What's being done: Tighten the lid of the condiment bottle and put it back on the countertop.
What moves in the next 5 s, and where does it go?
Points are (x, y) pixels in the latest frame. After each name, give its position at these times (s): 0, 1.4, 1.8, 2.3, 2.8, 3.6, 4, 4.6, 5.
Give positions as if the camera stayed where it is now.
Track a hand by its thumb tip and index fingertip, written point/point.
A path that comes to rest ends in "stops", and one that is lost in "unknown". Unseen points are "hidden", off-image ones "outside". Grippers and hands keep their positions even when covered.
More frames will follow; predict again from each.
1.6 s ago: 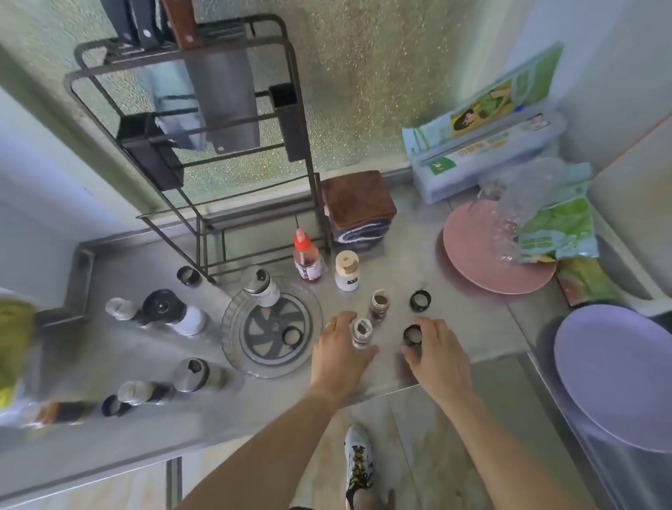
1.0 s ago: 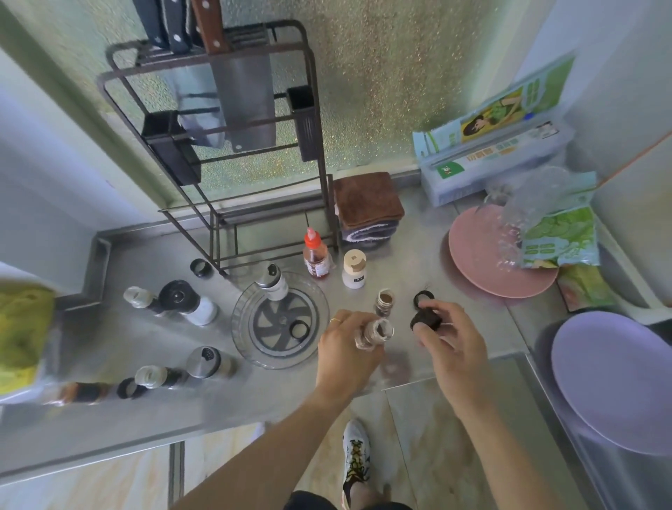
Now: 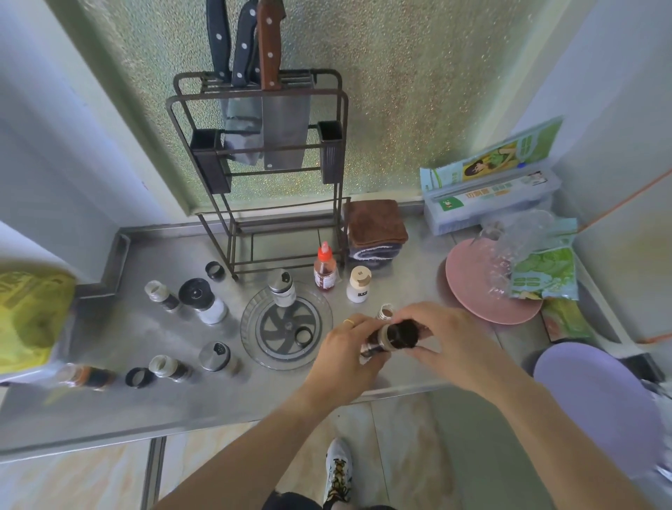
small glass spice bottle: (378, 342) (380, 345) (379, 350) (351, 357) stops
black screw cap: (403, 334) (407, 337) (405, 341) (355, 346) stops
small glass bottle of dark spice: (386, 312) (386, 312) (386, 312) (386, 312) (386, 312) (388, 298) (411, 272) (423, 293) (417, 292)
black screw cap: (421, 315) (421, 315) (421, 315) (421, 315) (421, 315) (433, 295) (454, 259) (473, 286) (464, 282)
left hand: (389, 351)/(394, 325) (391, 357)/(398, 327) (389, 363)/(391, 334) (354, 357)/(353, 345) (335, 312)/(353, 295) (395, 310)/(392, 288) (417, 291)/(419, 257) (442, 307)/(447, 275) (437, 306)/(440, 273)
right hand: (408, 352)/(395, 324) (396, 339)/(411, 340) (396, 355)/(395, 329) (357, 359)/(356, 340) (423, 337)/(430, 317) (422, 299)/(434, 285) (454, 277)/(466, 250) (463, 277)/(464, 258) (459, 301)/(457, 265)

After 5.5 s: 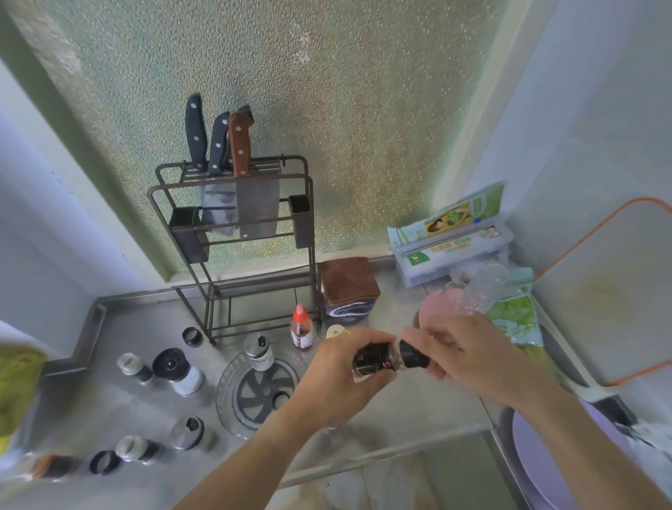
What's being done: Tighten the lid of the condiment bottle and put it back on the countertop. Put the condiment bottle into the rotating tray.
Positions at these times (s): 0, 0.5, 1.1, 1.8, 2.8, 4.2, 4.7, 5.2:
small glass bottle of dark spice: (377, 359) (373, 358) (398, 374) (389, 377) stops
black screw cap: (414, 353) (403, 345) (402, 362) (392, 368) stops
small glass bottle of brown spice: (138, 449) (138, 449) (138, 449) (138, 449) (121, 425) (179, 362) (187, 366) (187, 372)
black screw cap: (280, 401) (280, 401) (280, 401) (280, 401) (257, 387) (195, 344) (203, 349) (203, 354)
left hand: (393, 370)/(396, 339) (389, 367)/(386, 342) (288, 417)/(294, 408) (139, 448)/(131, 439) (132, 432)/(120, 415) (194, 370)/(201, 334) (202, 375)/(211, 343) (204, 378)/(212, 345)
right hand: (401, 344)/(414, 346) (392, 358)/(396, 335) (403, 375)/(406, 363) (243, 412)/(251, 385) (255, 398)/(253, 379) (185, 358)/(209, 343) (194, 379)/(202, 329) (185, 370)/(216, 343)

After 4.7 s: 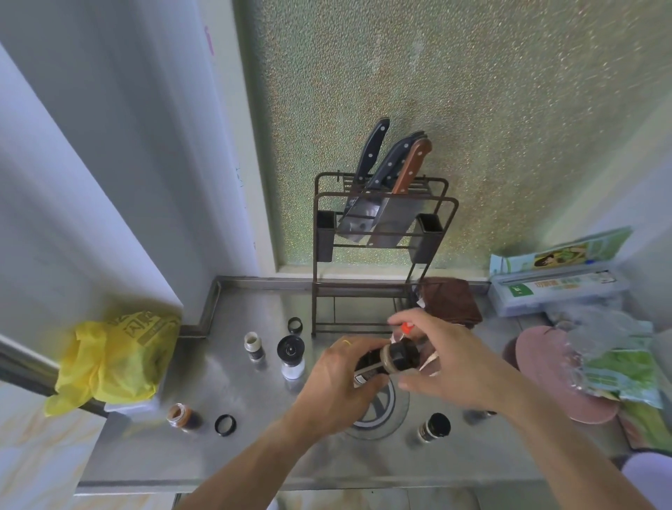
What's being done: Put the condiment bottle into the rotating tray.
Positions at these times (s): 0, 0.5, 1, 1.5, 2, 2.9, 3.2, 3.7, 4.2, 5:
small glass bottle of brown spice: (372, 364) (369, 369) (340, 380) (330, 438) (321, 440) stops
black screw cap: (403, 354) (402, 359) (366, 367) (340, 432) (326, 434) stops
small glass bottle of red spice: (183, 416) (183, 416) (183, 416) (183, 416) (183, 416) (188, 409) (210, 360) (232, 348) (233, 351) (232, 368)
black screw cap: (225, 425) (225, 425) (225, 425) (225, 425) (225, 425) (223, 396) (223, 337) (241, 332) (242, 331) (237, 340)
left hand: (386, 375)/(394, 348) (384, 378)/(393, 349) (355, 387)/(357, 356) (240, 440)/(241, 420) (190, 428)/(163, 432) (191, 413)/(176, 400) (210, 362)/(201, 348) (235, 353)/(234, 328) (238, 354)/(238, 328) (234, 373)/(231, 350)
right hand: (391, 379)/(389, 334) (388, 370)/(397, 349) (354, 377)/(359, 356) (332, 455)/(337, 434) (321, 455)/(338, 418) (210, 405)/(221, 387) (216, 350)/(229, 339) (218, 338)/(242, 329) (207, 335)/(248, 332) (201, 346)/(244, 344)

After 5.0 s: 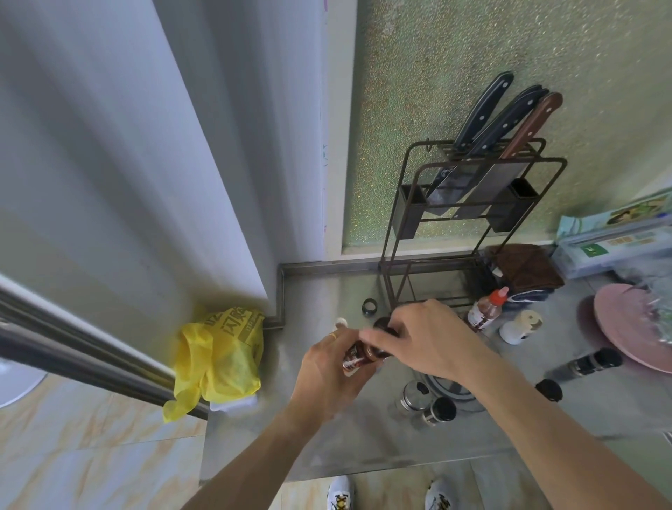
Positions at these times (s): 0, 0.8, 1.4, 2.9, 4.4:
small glass bottle of red spice: (360, 356) (345, 387) (351, 389) stops
black screw cap: (383, 328) (351, 377) stops
small glass spice bottle: (340, 324) (340, 324) (340, 324) (380, 316) (397, 324)
black screw cap: (370, 307) (370, 307) (370, 307) (403, 294) (428, 317)
left hand: (381, 361)/(372, 339) (349, 392)/(355, 375) (326, 364)/(325, 342) (402, 323)/(392, 293) (425, 336)/(418, 301)
right hand: (361, 338)/(388, 331) (352, 383)/(353, 371) (375, 334)/(371, 328) (408, 309)/(386, 276) (410, 310)/(434, 304)

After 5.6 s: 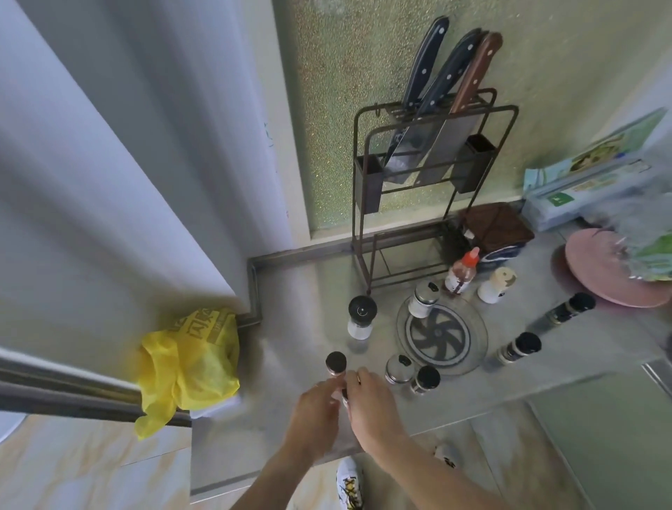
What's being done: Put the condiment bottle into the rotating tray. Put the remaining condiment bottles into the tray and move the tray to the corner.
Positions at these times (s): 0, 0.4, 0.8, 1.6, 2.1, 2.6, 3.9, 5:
small glass bottle of brown spice: (419, 385) (425, 385) (430, 384) (445, 348) (425, 338) (418, 336) stops
black screw cap: (428, 378) (428, 378) (427, 379) (453, 348) (425, 328) hidden hidden (421, 324)
small glass spice bottle: (343, 395) hidden hidden hidden hidden hidden hidden (361, 395)
glass shaker with silver lid: (399, 369) (416, 362) (429, 356) (449, 294) (439, 296) hidden hidden (420, 306)
sauce bottle with orange nozzle: (462, 271) (462, 271) (462, 271) (462, 271) (462, 271) (462, 271) (466, 292) (460, 297)
white bottle with beige cap: (497, 285) (497, 285) (497, 285) (497, 285) (497, 285) (497, 285) (499, 305) hidden
left hand: (328, 403)/(349, 384) (352, 388)/(366, 363) (404, 382)/(414, 352) (431, 316)/(420, 292) (408, 322)/(414, 293) (445, 281)/(444, 256) (478, 291)/(475, 283) (381, 327)/(378, 292)
right hand: (358, 432)/(353, 406) (383, 402)/(384, 371) (418, 397)/(421, 370) (440, 365)/(450, 344) (415, 342)/(427, 327) (489, 296)/(501, 282) (505, 313)/(509, 294) (473, 309)/(477, 297)

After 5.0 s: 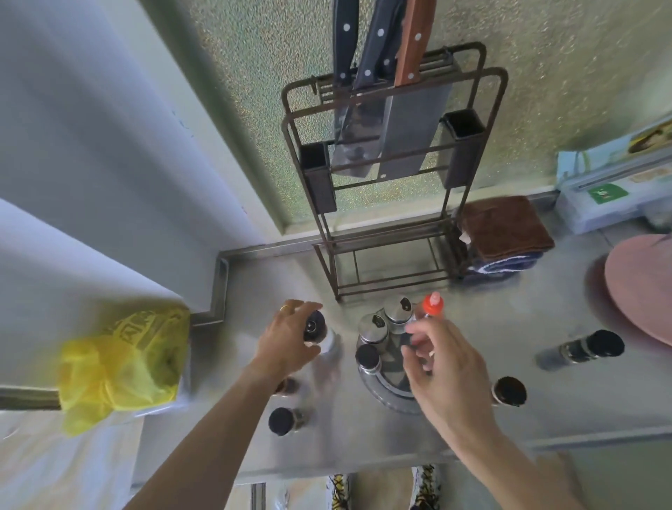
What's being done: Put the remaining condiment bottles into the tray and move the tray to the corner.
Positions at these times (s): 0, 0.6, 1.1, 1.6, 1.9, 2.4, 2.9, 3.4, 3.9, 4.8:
small glass bottle of red spice: (287, 387) (287, 387) (287, 387) (287, 387) (287, 387) (272, 388) (378, 357) (422, 396) (428, 402) (439, 402)
black screw cap: (264, 384) (264, 384) (264, 384) (264, 384) (264, 384) (263, 384) (361, 349) hidden hidden (437, 395)
small glass spice bottle: (293, 420) (293, 420) (293, 420) (293, 420) (314, 423) (354, 428) (400, 434) (442, 393) (436, 397) hidden
black screw cap: (281, 421) (281, 421) (281, 421) (281, 421) (281, 421) (281, 421) (417, 439) (455, 388) (443, 388) (456, 387)
salt grinder with black top: (317, 331) (299, 325) (407, 371) (391, 380) (392, 378) (383, 379) stops
left hand: (315, 350)/(320, 307) (302, 348)/(296, 302) (352, 338)/(344, 319) (379, 378)/(371, 376) (346, 362)/(349, 363) (266, 392)/(279, 373) (380, 369)/(381, 335) (424, 391)/(423, 380) (430, 410)/(428, 384) (518, 410)/(540, 392)
right hand: (406, 351)/(408, 337) (293, 353)/(311, 312) (387, 396)/(406, 368) (378, 404)/(392, 372) (388, 406)/(410, 364) (262, 447)/(271, 402) (388, 446)/(408, 429) (436, 404)/(454, 379) (435, 411)/(448, 381) (612, 376)/(615, 345)

